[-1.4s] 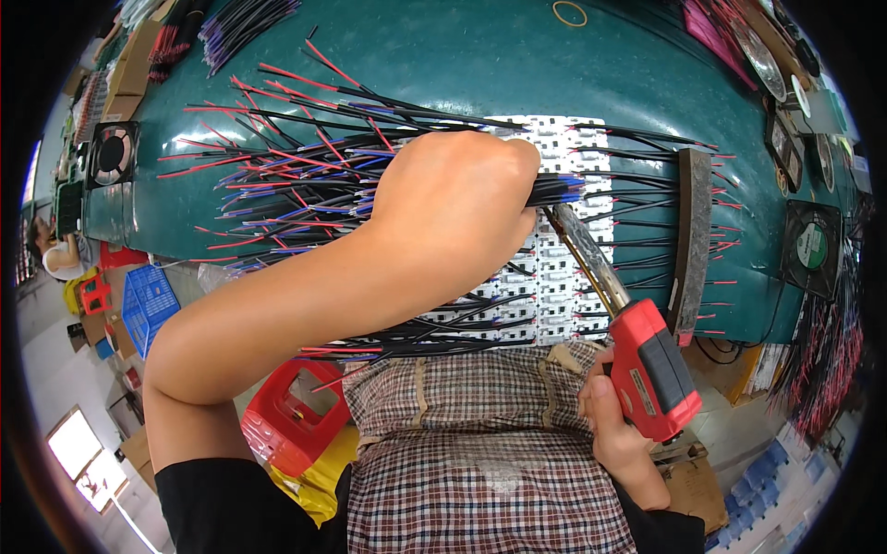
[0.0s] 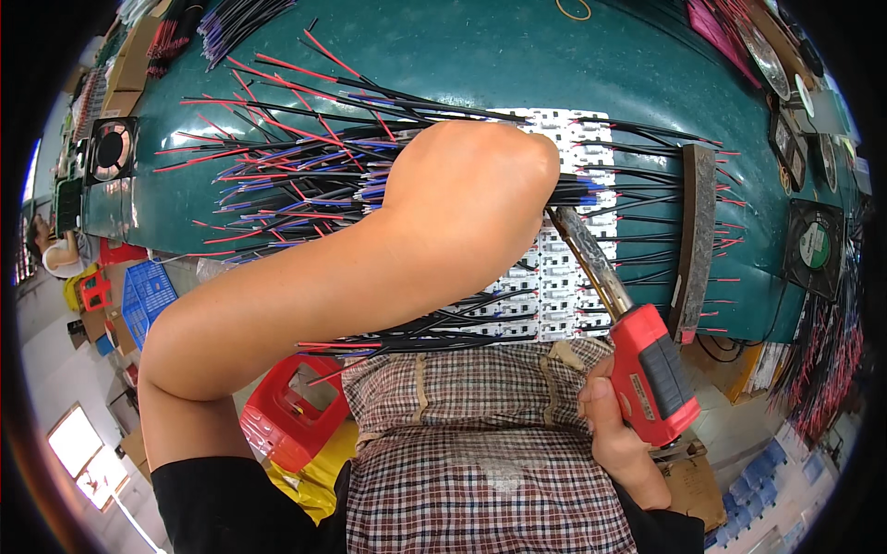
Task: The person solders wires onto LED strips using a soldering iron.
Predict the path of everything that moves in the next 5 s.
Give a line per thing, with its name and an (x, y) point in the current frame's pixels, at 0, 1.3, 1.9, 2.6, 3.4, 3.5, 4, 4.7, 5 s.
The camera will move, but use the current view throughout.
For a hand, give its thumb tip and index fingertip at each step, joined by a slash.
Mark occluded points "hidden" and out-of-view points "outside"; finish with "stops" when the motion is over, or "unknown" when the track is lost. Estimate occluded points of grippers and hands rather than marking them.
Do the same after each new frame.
red soldering gun: (640, 343) (644, 360) (633, 356) (641, 358) (652, 362) (658, 364) (664, 373) (634, 365) (629, 365)
bundle of black wires with blue tips: (478, 191) (468, 210) (470, 211) (474, 202) (472, 213) (473, 209) (480, 187) (468, 231) (469, 231)
left hand: (521, 200)/(505, 180) (517, 220)/(500, 195) (515, 220)/(503, 201) (519, 216)/(504, 194) (518, 229)/(506, 198) (520, 227)/(511, 194) (559, 185)/(540, 151) (518, 244)/(503, 228) (521, 246)/(504, 226)
right hand: (580, 392)/(584, 374) (584, 405)/(591, 383) (581, 396)/(587, 385) (581, 403)/(588, 386) (598, 400)/(602, 394) (603, 397)/(607, 398) (607, 404)/(611, 400) (578, 408)/(585, 397) (577, 404)/(584, 392)

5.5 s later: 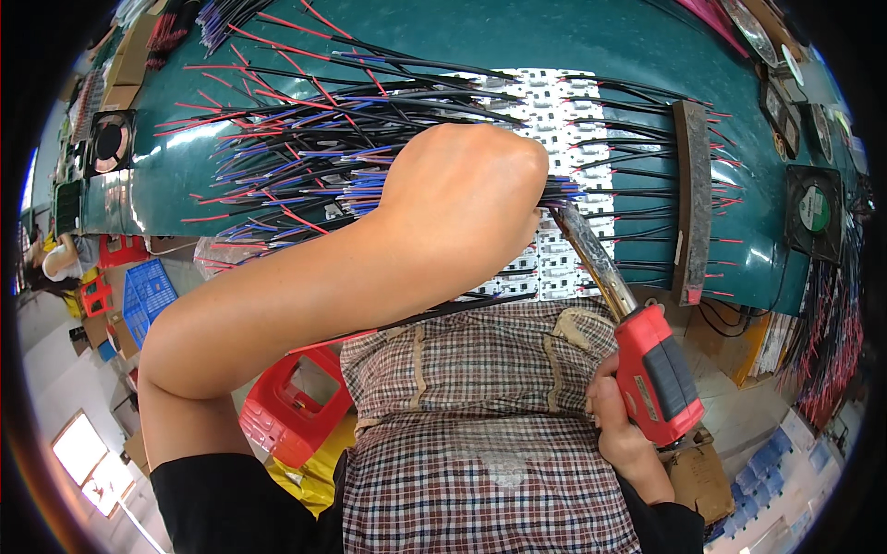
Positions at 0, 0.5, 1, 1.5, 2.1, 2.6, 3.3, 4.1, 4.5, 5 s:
red soldering gun: (646, 339) (639, 340) (662, 346) (675, 347) (669, 354) (637, 343) (633, 335) (636, 343) (657, 352) (666, 359)
bundle of black wires with blue tips: (464, 191) (469, 196) (468, 189) (296, 16) (460, 228) (463, 215) (472, 216) (475, 213) (472, 211) (478, 187)
left hand: (518, 203)/(501, 184) (519, 210)/(506, 188) (515, 204)/(510, 180) (371, 9)/(384, 16) (530, 218)/(509, 202) (525, 208)/(501, 194) (529, 215)/(501, 206) (528, 213)/(508, 201) (527, 212)/(508, 194) (542, 174)/(520, 151)
right hand: (587, 386)/(594, 370) (583, 384)/(589, 376) (610, 380)/(611, 385) (621, 380)/(619, 383) (615, 386)/(613, 384) (584, 387)/(591, 371) (583, 379)/(589, 366) (579, 389)/(586, 372) (603, 387)/(606, 385) (610, 392)/(614, 383)

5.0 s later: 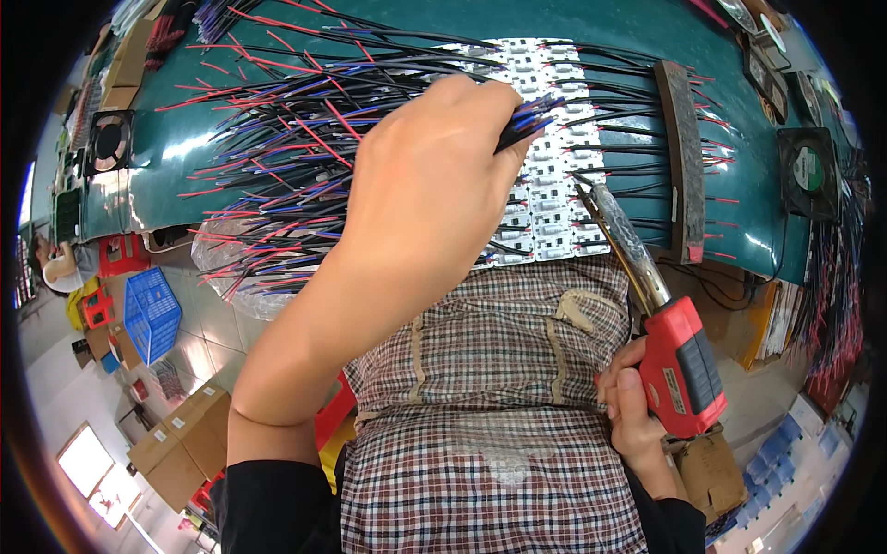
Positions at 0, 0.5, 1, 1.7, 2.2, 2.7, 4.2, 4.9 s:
red soldering gun: (674, 331) (649, 343) (638, 331) (644, 333) (646, 336) (673, 338) (640, 336) (645, 339)
bundle of black wires with blue tips: (460, 152) (456, 216) (464, 210) (463, 204) (464, 208) (459, 196) (468, 226) (469, 213)
left hand: (525, 134)/(501, 114) (517, 217)/(495, 201) (521, 215)/(498, 202) (516, 206)/(495, 194) (515, 206)/(500, 198) (523, 194)/(502, 171) (522, 233)/(508, 221) (519, 225)/(509, 212)
right hand: (617, 371)/(620, 361) (595, 388)/(600, 368) (590, 378)/(596, 363) (590, 384)/(595, 362) (596, 380)/(599, 375) (620, 378)/(619, 372) (597, 381)/(600, 373) (605, 383)/(605, 366)

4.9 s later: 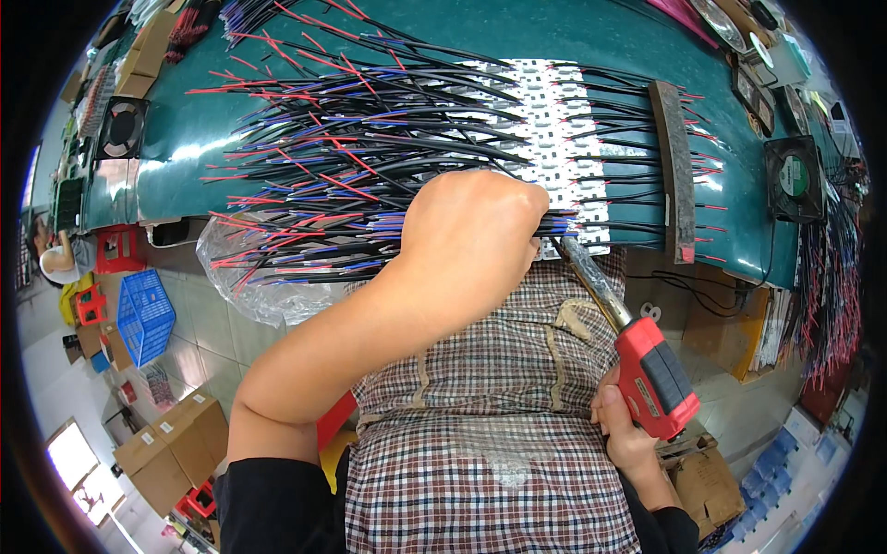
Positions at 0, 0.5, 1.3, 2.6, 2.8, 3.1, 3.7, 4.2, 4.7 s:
red soldering gun: (642, 348) (643, 352) (713, 275) (704, 239) (703, 235) (705, 236) (753, 268) (768, 264) (756, 277)
bundle of black wires with blue tips: (477, 226) (480, 230) hidden hidden hidden hidden (475, 267) (467, 274) (470, 226)
left hand: (524, 238)/(515, 225) (533, 250)/(528, 234) (551, 243)/(544, 242) (553, 242)/(547, 241) (553, 239)/(544, 240) (553, 241)/(546, 240) (530, 285)/(524, 260) (499, 294)/(524, 252) (512, 242)/(524, 198)
right hand: (604, 391)/(603, 376) (607, 389)/(602, 400) (667, 320)/(676, 302) (661, 293)/(673, 276) (662, 291)/(673, 273) (663, 287)/(672, 272) (703, 300)/(711, 276) (721, 290)/(722, 269) (710, 307)/(715, 283)

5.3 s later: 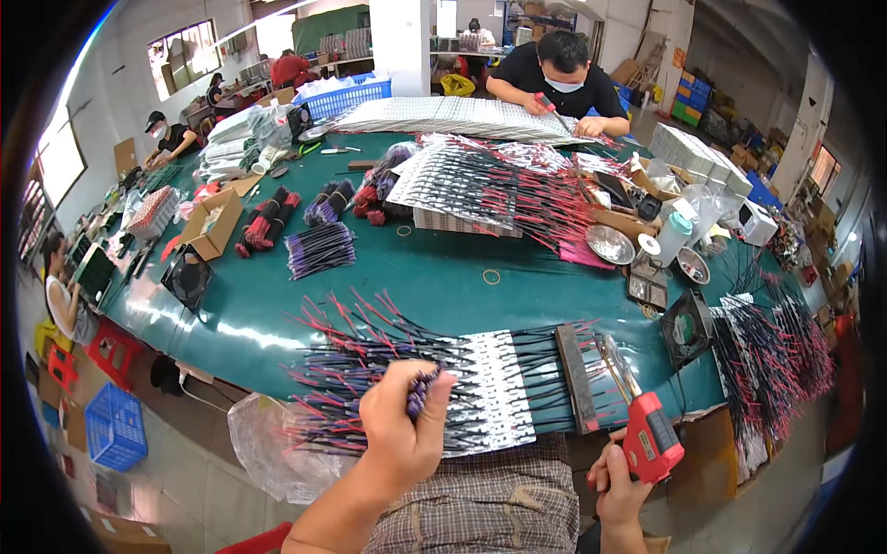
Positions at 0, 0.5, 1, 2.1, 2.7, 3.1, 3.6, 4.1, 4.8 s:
red soldering gun: (646, 417) (647, 428) (640, 416) (632, 394) (639, 405) (649, 389) (634, 377) (632, 349) (610, 377)
bundle of black wires with blue tips: (419, 395) (447, 404) (457, 400) (567, 470) (596, 480) (491, 495) (467, 402) (506, 410) (494, 425)
left hand: (451, 377)/(441, 376) (470, 388)/(461, 389) (481, 391)/(471, 385) (603, 490)/(611, 485) outside/(678, 489) outside (490, 391)/(481, 389) (509, 417)/(499, 401) (519, 413)/(506, 399)
right hand: (611, 450)/(615, 438) (611, 455)/(616, 441) (607, 446)/(610, 446) (605, 421)/(609, 410) (610, 431)/(611, 419) (611, 421)/(609, 413) (609, 405)/(612, 415) (617, 387)/(623, 392) (595, 404)/(612, 389)

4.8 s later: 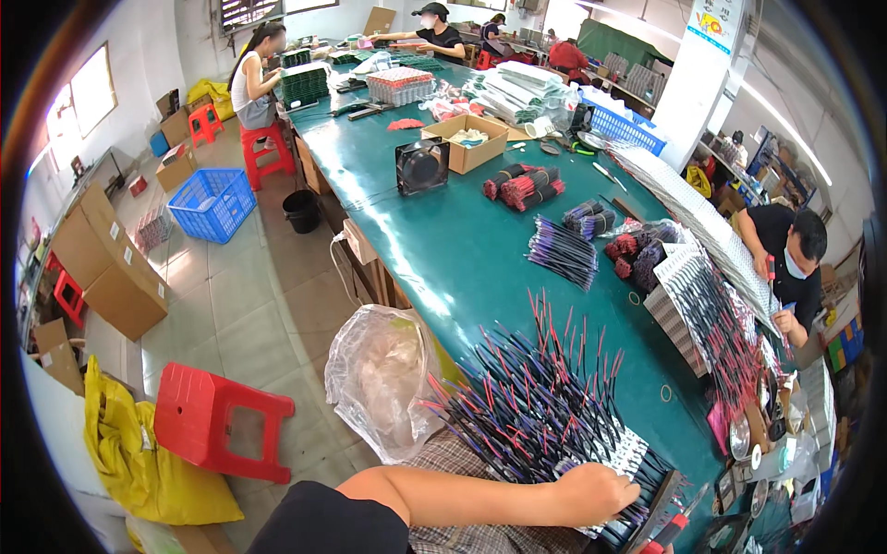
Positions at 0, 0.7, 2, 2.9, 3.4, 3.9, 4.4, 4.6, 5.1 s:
red soldering gun: (671, 532) (648, 539) outside outside outside outside outside stops
bundle of black wires with blue tips: (587, 506) (568, 507) (574, 498) (555, 503) (552, 506) (554, 506) (561, 498) stops
left hand: (612, 511)/(618, 496) (574, 519)/(590, 499) (580, 505)/(588, 495) (563, 512)/(566, 502) (565, 515)/(568, 504) (563, 514)/(565, 504) (573, 509)/(567, 497) stops
right hand: (645, 543)/(663, 541) (630, 542)/(655, 540) outside outside outside outside stops

